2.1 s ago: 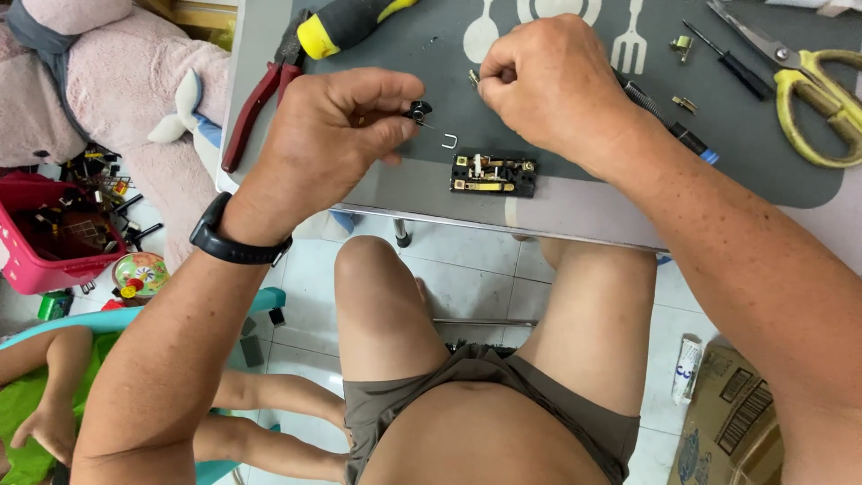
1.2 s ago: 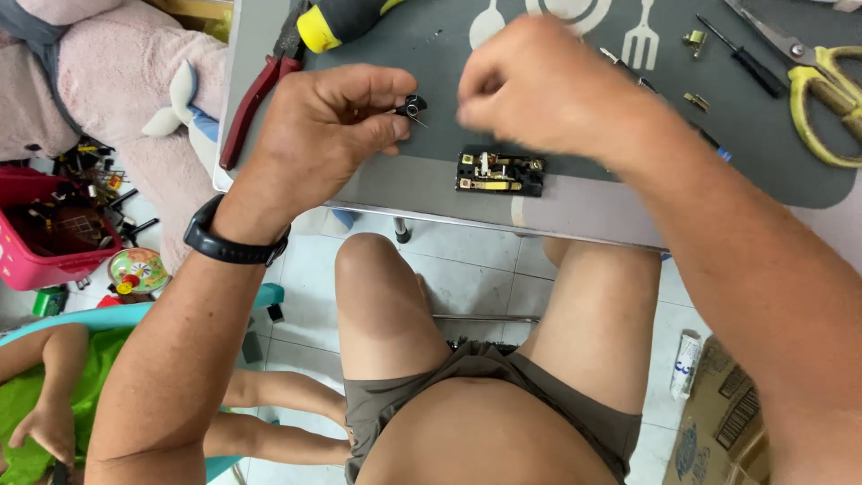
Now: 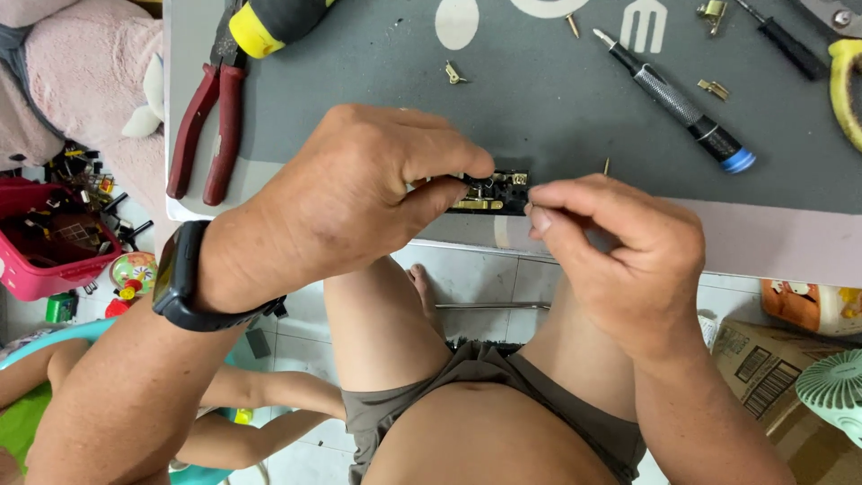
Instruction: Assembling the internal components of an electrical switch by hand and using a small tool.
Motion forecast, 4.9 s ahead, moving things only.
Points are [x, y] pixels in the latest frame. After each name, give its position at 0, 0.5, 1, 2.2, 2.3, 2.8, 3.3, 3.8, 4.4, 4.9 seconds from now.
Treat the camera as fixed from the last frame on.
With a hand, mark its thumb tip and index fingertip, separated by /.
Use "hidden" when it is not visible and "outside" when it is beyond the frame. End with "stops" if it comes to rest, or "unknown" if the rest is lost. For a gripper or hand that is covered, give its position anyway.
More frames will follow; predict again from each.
black switch base with brass contacts: [488, 193] [488, 193] [489, 189] [514, 196] [511, 197] [498, 208] [510, 206] [508, 205] [506, 208] [495, 208]
black toggle lever with spring: [474, 179] [472, 176] [474, 171] [480, 173] [475, 172] [472, 171] [488, 172] [482, 165] [483, 163] [480, 173]
U-shaped silver wire clip: [528, 207] [506, 208] hidden hidden hidden hidden hidden hidden hidden hidden
left hand: [445, 193]/[484, 170] [446, 183]/[474, 161] [444, 184]/[472, 163] [447, 194]/[476, 168] [435, 197]/[464, 164] [425, 203]/[467, 159] [446, 188]/[484, 165] [452, 182]/[483, 153] [453, 182]/[479, 153] [428, 194]/[465, 162]
right hand: [538, 219]/[537, 195] [515, 212]/[520, 188] [512, 200]/[515, 188] [521, 207]/[526, 204] [521, 208]/[525, 205] [518, 209]/[519, 203] [521, 206]/[523, 201] [523, 206]/[523, 198] [522, 202]/[515, 189] [518, 198]/[511, 188]

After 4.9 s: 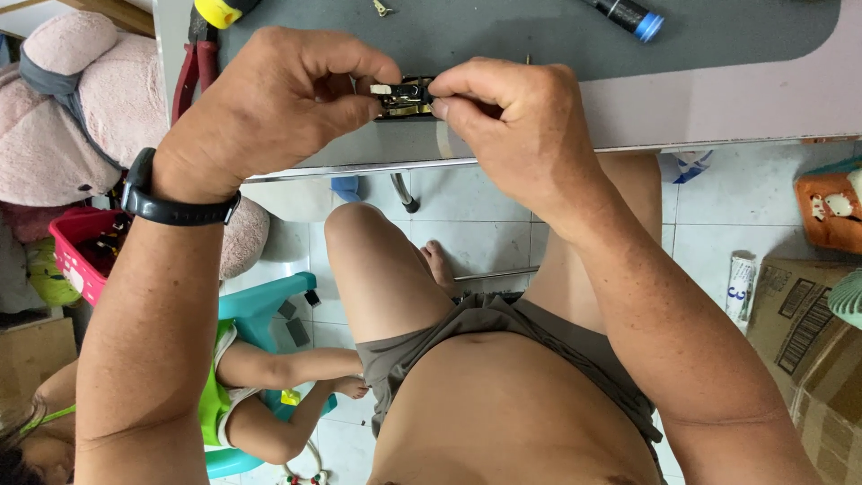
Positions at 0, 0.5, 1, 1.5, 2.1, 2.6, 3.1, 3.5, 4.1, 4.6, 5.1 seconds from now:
black switch base with brass contacts: [408, 101] [406, 100] [406, 88] [408, 55] [402, 70] [381, 54] [392, 82] [385, 89] [370, 91] [361, 80] [349, 70]
black toggle lever with spring: [409, 90] [399, 90] [396, 78] [381, 74] [363, 68] [330, 46] [323, 59] [312, 73] [320, 83] hidden hidden
U-shaped silver wire clip: hidden [425, 96] [428, 84] [452, 71] [453, 75] [465, 25] [387, 44] [357, 9] [354, 89] [358, 80] [348, 74]
left hand: [368, 113]/[395, 82] [377, 116]/[394, 70] [374, 101]/[384, 61] [390, 86]/[360, 69] [388, 104]/[389, 67] [375, 101]/[356, 45] [364, 135]/[348, 69] [351, 146]/[350, 82] [368, 144]/[331, 72] [374, 126]/[325, 63] [364, 107]/[317, 51]
right hand: [442, 104]/[433, 95] [439, 96]/[428, 72] [441, 89]/[437, 62] [467, 79]/[460, 65] [471, 80]/[468, 39] [499, 34]/outside [409, 36]/outside outside [375, 81]/outside [374, 77]/outside [370, 70]/[359, 52]

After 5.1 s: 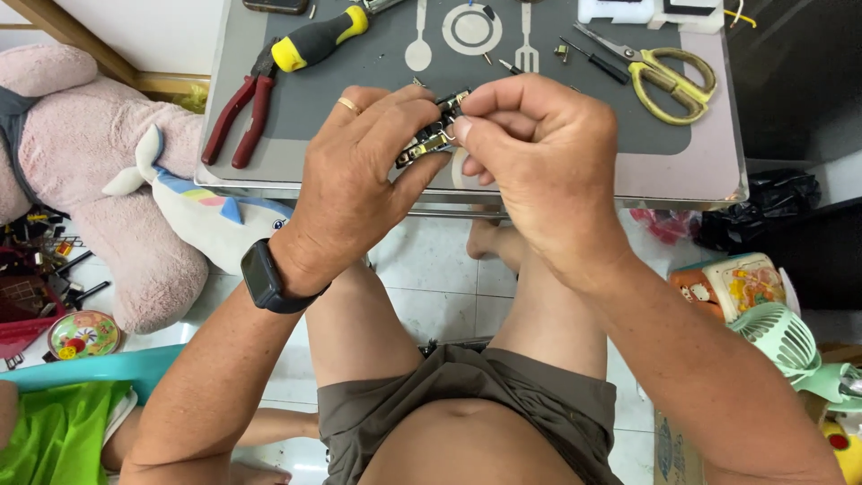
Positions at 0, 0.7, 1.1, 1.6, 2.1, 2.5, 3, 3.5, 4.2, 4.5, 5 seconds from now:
black switch base with brass contacts: [431, 132] [455, 133] [456, 144] [462, 152] [429, 150] [421, 147] [394, 144] [396, 152] stops
black toggle lever with spring: hidden hidden hidden hidden [420, 137] [413, 128] [409, 106] [406, 91] hidden hidden hidden
U-shaped silver wire clip: [450, 132] [463, 180] [475, 201] [492, 147] [511, 84] [512, 91] [530, 67] [505, 82] [480, 104] [519, 103] [525, 141]
left hand: [438, 157]/[439, 114] [433, 153]/[452, 137] [440, 166]/[456, 155] [436, 169]/[442, 149] [416, 184]/[423, 132] [413, 178]/[420, 131] [393, 169]/[396, 133] [401, 98]/[416, 88] [388, 74]/[404, 70] [345, 30]/[363, 33] [388, 46]/[377, 49]
right hand: [465, 132]/[463, 120] [484, 193]/[499, 156] [481, 222]/[497, 193] [557, 187]/[549, 168] [529, 92]/[516, 69] [524, 95]/[517, 72] [542, 68]/[536, 52] [518, 88]/[513, 71] [493, 111]/[489, 89] [519, 117]/[513, 92] [528, 152]/[522, 134]

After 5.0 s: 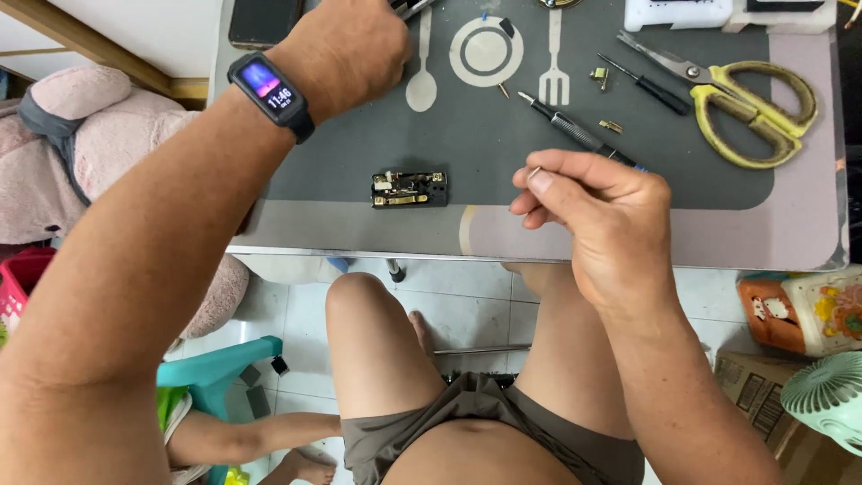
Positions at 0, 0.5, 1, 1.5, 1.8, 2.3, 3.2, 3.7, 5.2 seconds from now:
U-shaped silver wire clip: [533, 171] [491, 189] [417, 263] [423, 277] [427, 285] [445, 294] [434, 308] [428, 316] [429, 298]
small brass latch piece: hidden hidden hidden hidden [420, 284] [428, 304] [430, 314] [428, 317] [429, 289]
left hand: [391, 54]/[381, 58] [340, 159]/[341, 153] [395, 280]/[393, 264] [401, 288]/[411, 272] [411, 299]/[401, 285] [412, 316]/[396, 289] [415, 323]/[404, 264] [410, 321]/[401, 252] [410, 279]/[411, 252]
right hand: [537, 185]/[531, 163] [504, 204]/[502, 186] [435, 273]/[421, 253] [439, 280]/[432, 269] [442, 298]/[431, 290] [462, 301]/[455, 292] [448, 309]/[439, 300] [445, 317]/[434, 310] [446, 302]/[429, 288]

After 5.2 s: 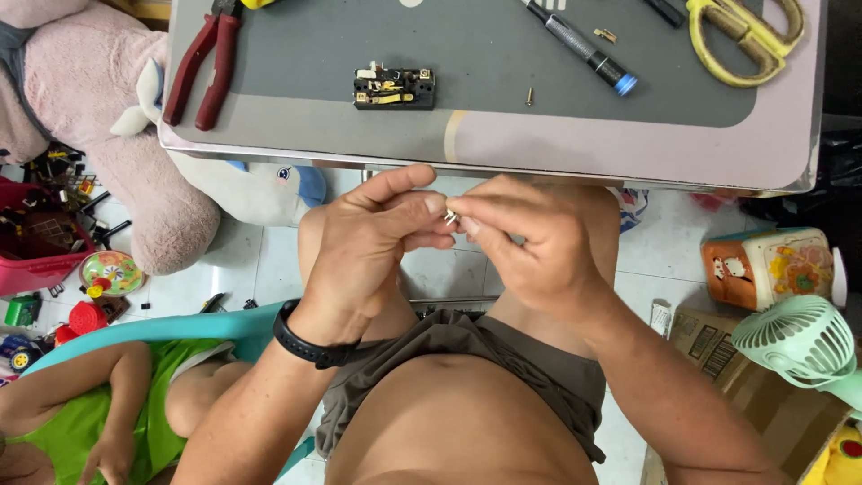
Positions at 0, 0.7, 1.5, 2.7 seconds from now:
left hand: [427, 201]/[427, 176] [452, 225]/[445, 209] [414, 185]/[421, 203] [414, 218]/[421, 197]
right hand: [467, 223]/[452, 205] [465, 219]/[445, 209] [439, 172]/[419, 185] [429, 223]/[420, 204]

